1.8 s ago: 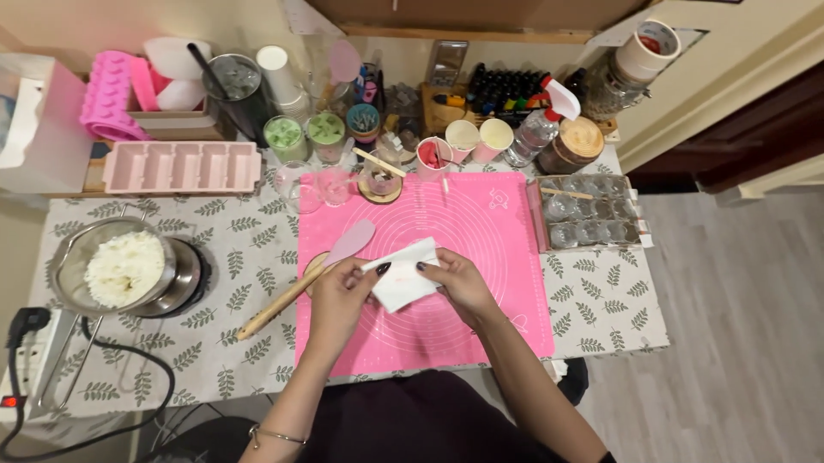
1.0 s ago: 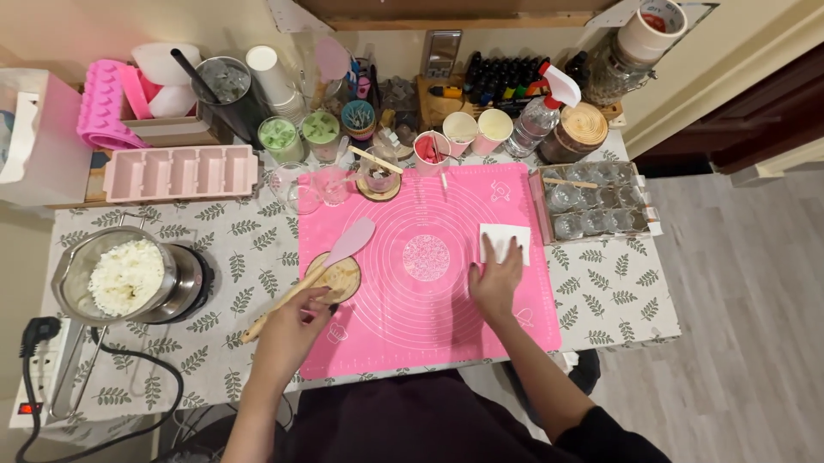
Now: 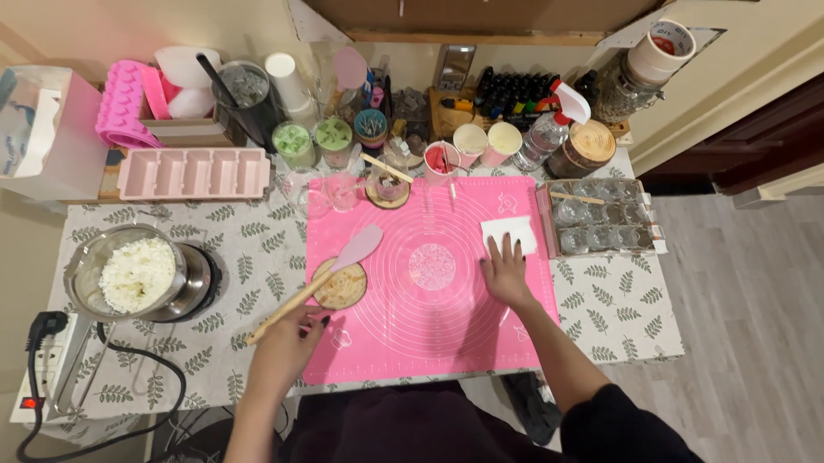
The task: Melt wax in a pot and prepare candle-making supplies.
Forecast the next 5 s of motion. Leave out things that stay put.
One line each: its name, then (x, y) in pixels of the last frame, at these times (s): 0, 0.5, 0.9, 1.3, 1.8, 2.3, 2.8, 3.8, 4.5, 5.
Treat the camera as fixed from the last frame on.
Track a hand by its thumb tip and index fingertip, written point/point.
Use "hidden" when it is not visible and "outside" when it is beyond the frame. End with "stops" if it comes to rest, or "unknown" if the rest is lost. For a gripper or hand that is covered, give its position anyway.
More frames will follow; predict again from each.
pink spatula with wooden handle: (315, 284) (315, 284) (315, 284) (315, 284) (315, 284) (315, 284) (291, 285) (307, 288) (93, 269) (102, 242)
steel melting pot with wax: (126, 273) (126, 273) (126, 273) (126, 273) (126, 273) (126, 273) (126, 273) (126, 273) (164, 248) (170, 250)
left hand: (321, 327)/(318, 313) (301, 313)/(298, 316) (311, 312)/(317, 314) (318, 308)/(323, 301) (336, 315)/(331, 272) (242, 311)/(213, 272) (59, 358)/(15, 336) (110, 334)/(66, 314) (151, 319)/(140, 327) (155, 321)/(145, 327)
right hand: (483, 260)/(491, 237) (477, 260)/(492, 240) (466, 290)/(454, 291) (473, 279)/(458, 294) (459, 287)/(456, 282) (463, 263)/(461, 260) (303, 295)/(295, 288) (319, 301)/(350, 275) (152, 270)/(155, 256) (152, 246)/(165, 242)

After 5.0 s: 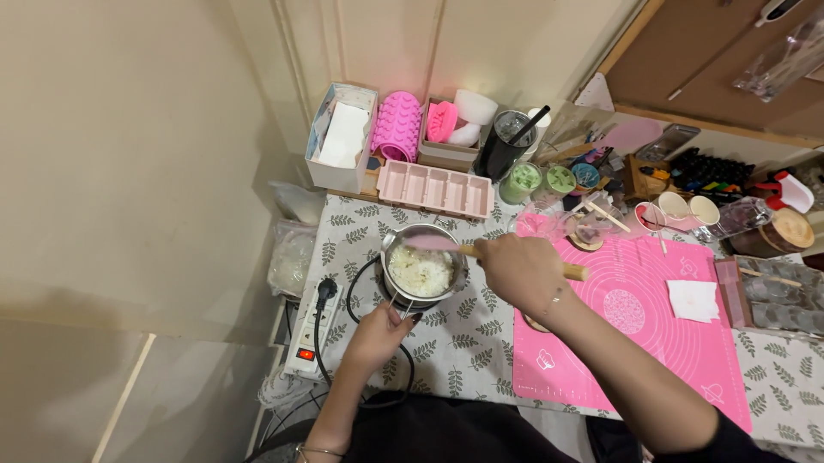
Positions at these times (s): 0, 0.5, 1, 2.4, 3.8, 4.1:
pink spatula with wooden handle: (489, 256) (480, 277) (468, 241) (472, 255) (461, 258) (466, 265)
right hand: (487, 264)/(482, 262) (490, 288)/(467, 269) (461, 245)/(455, 246) (461, 251)/(460, 254) (448, 255)/(452, 261) (451, 258)/(454, 264)

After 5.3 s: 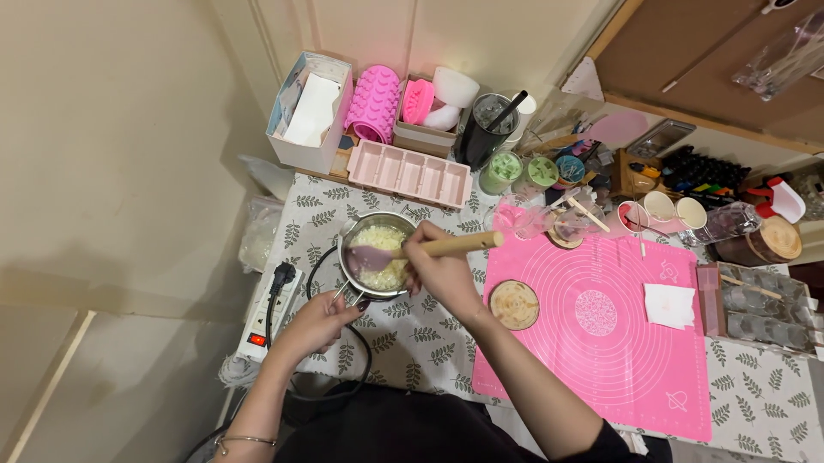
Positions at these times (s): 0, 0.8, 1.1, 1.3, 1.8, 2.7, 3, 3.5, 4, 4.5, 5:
pink spatula with wooden handle: (420, 251) (452, 228) (414, 221) (410, 204) (448, 227) (440, 212) (448, 252) (450, 253) (463, 256) (452, 264) (430, 269)
steel melting pot with wax: (381, 255) (384, 254) (383, 255) (387, 255) (400, 255) (397, 256) (396, 258) (390, 259) stops
left hand: (359, 311)/(336, 317) (363, 310)/(342, 318) (363, 311)/(341, 319) (371, 316)/(356, 325) (425, 319)/(418, 328) (413, 321)/(405, 329) (389, 323)/(381, 326) (373, 321)/(356, 327) stops
right hand: (410, 244)/(413, 254) (439, 230)/(442, 237) (400, 231)/(408, 235) (394, 216)/(404, 219) (433, 232)/(443, 241) (425, 222)/(434, 225) (434, 256)/(439, 261) (437, 249)/(439, 257) (450, 247)/(451, 258) (434, 258)/(436, 268) (418, 262)/(420, 273)

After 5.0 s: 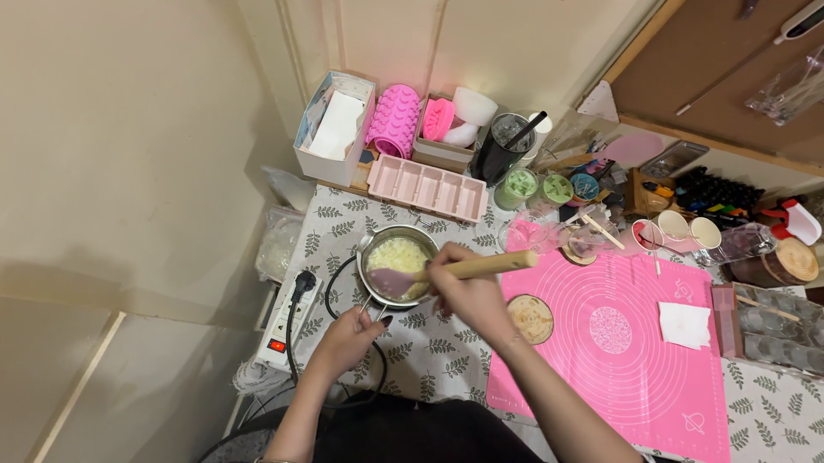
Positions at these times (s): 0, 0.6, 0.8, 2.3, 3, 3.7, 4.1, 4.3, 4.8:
pink spatula with wooden handle: (444, 273) (451, 270) (460, 274) (459, 261) (437, 262) (404, 257) (416, 218) (439, 216) (461, 267)
right hand: (433, 265)/(435, 276) (439, 264)/(441, 272) (449, 266)/(449, 272) (439, 256)/(445, 263) (417, 263)/(421, 266) (395, 279)/(390, 276) (406, 233)/(404, 228) (424, 229)/(433, 232) (437, 271)/(438, 267)

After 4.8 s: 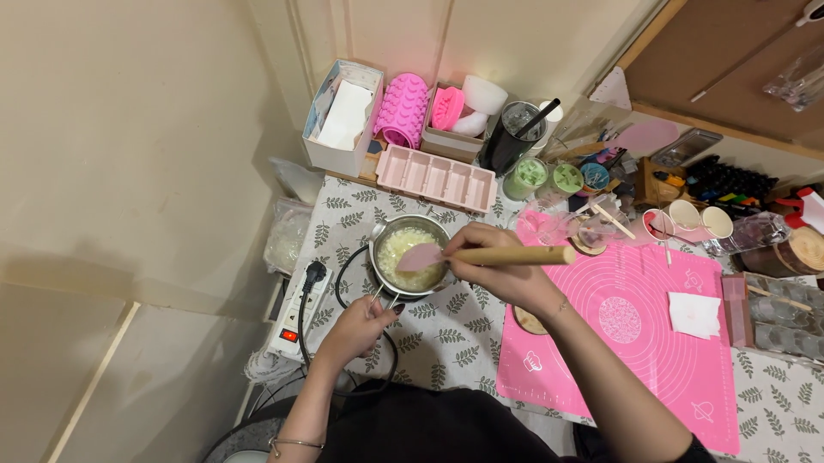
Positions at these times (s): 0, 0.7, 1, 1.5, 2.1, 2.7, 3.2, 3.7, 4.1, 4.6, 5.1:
pink spatula with wooden handle: (476, 256) (464, 233) (450, 260) (427, 260) (455, 227) (434, 272) (427, 258) (457, 205) (465, 242) (411, 221) (468, 221)
right hand: (452, 259)/(453, 255) (446, 232)/(450, 238) (433, 265)/(432, 263) (420, 280)/(414, 274) (437, 230)/(447, 234) (424, 285)/(432, 278) (425, 279)/(416, 277) (440, 215)/(450, 215) (449, 248)/(459, 249) (409, 236)/(401, 228) (446, 226)/(462, 236)

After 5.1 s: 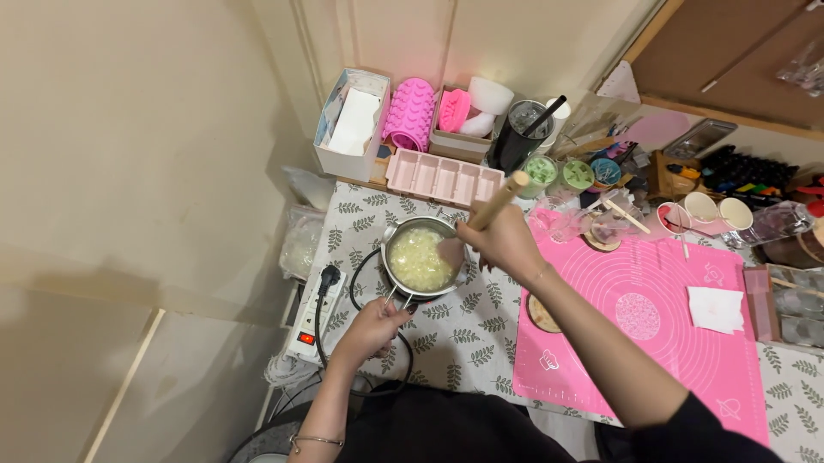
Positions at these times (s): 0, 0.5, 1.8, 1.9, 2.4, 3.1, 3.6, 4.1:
pink spatula with wooden handle: (478, 221) (475, 242) (518, 244) (516, 242) (503, 247) (503, 253) stops
right hand: (456, 226)/(472, 236) (456, 241)/(463, 245) (495, 237)/(492, 243) (492, 236)/(491, 242) (483, 239)/(486, 254) (488, 241)/(487, 252) (498, 246)/(494, 256) (493, 247)/(490, 257)

